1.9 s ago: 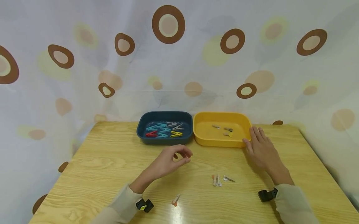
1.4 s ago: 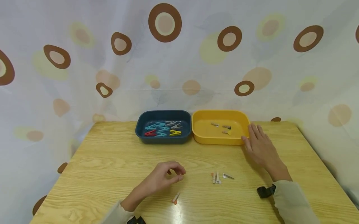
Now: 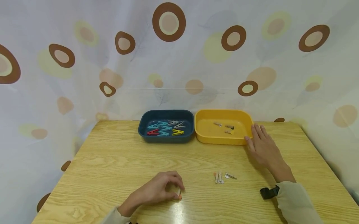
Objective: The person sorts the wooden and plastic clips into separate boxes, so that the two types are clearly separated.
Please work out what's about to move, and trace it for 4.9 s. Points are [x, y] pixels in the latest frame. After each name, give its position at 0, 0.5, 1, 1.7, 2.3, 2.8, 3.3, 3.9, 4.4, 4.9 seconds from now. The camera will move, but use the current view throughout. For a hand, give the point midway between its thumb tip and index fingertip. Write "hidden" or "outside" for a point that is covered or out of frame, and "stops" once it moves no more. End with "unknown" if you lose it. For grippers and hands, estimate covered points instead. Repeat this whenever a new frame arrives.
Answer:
wooden clip with orange ornament: [180, 195] [182, 178] [188, 166] [203, 141] [210, 130] [215, 127] hidden hidden hidden hidden
left hand: [186, 191] [188, 175] [194, 163] [208, 139] [215, 128] [219, 125] [222, 125] [222, 124] [222, 126] [221, 137]

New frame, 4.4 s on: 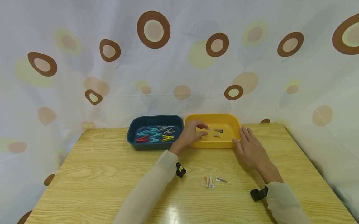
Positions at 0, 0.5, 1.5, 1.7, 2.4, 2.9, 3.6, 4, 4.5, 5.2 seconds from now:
wooden clip with peach ornament: [207, 182] [207, 182] [207, 182] [207, 182] [207, 182] [207, 182] [205, 173] [205, 159] [208, 139] [207, 131]
left hand: [211, 130] [210, 141] [208, 168] [209, 172] [212, 181] [212, 182] [209, 170] [209, 155] [212, 138] [211, 130]

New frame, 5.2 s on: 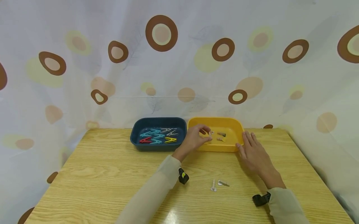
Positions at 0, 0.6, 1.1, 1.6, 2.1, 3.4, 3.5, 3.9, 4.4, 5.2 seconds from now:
left hand: [214, 134] [214, 131] [214, 131] [214, 132] [214, 129] [217, 161] [218, 163] [215, 172] [218, 181] [218, 183]

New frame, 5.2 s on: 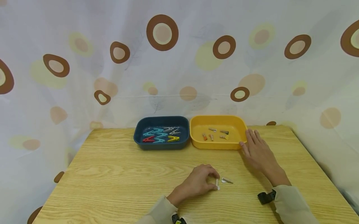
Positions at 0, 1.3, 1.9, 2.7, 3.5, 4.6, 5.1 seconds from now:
wooden clip with white ornament: [217, 184] [208, 167] [205, 156] [199, 134] [198, 126] [196, 134] [196, 134]
left hand: [221, 180] [212, 165] [209, 153] [203, 131] [201, 123] [200, 123] [206, 125]

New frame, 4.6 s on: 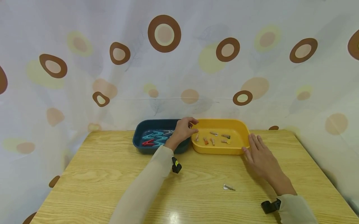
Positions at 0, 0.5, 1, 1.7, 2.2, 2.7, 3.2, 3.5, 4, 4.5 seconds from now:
darker wooden clip with white ornament: [229, 188] [229, 188] [229, 188] [229, 188] [229, 188] [229, 188] [229, 188] [228, 189] [228, 186] [223, 177]
left hand: [201, 126] [207, 129] [213, 139] [226, 157] [233, 171] [231, 180] [230, 185] [229, 185] [229, 182] [224, 174]

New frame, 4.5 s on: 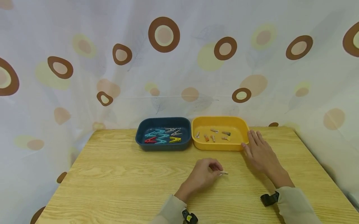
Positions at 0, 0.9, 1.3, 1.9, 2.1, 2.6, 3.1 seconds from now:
darker wooden clip with white ornament: [223, 172] [209, 139] [207, 133] [206, 125] [206, 123] [206, 123] [203, 133]
left hand: [224, 169] [211, 137] [209, 132] [208, 124] [208, 122] stops

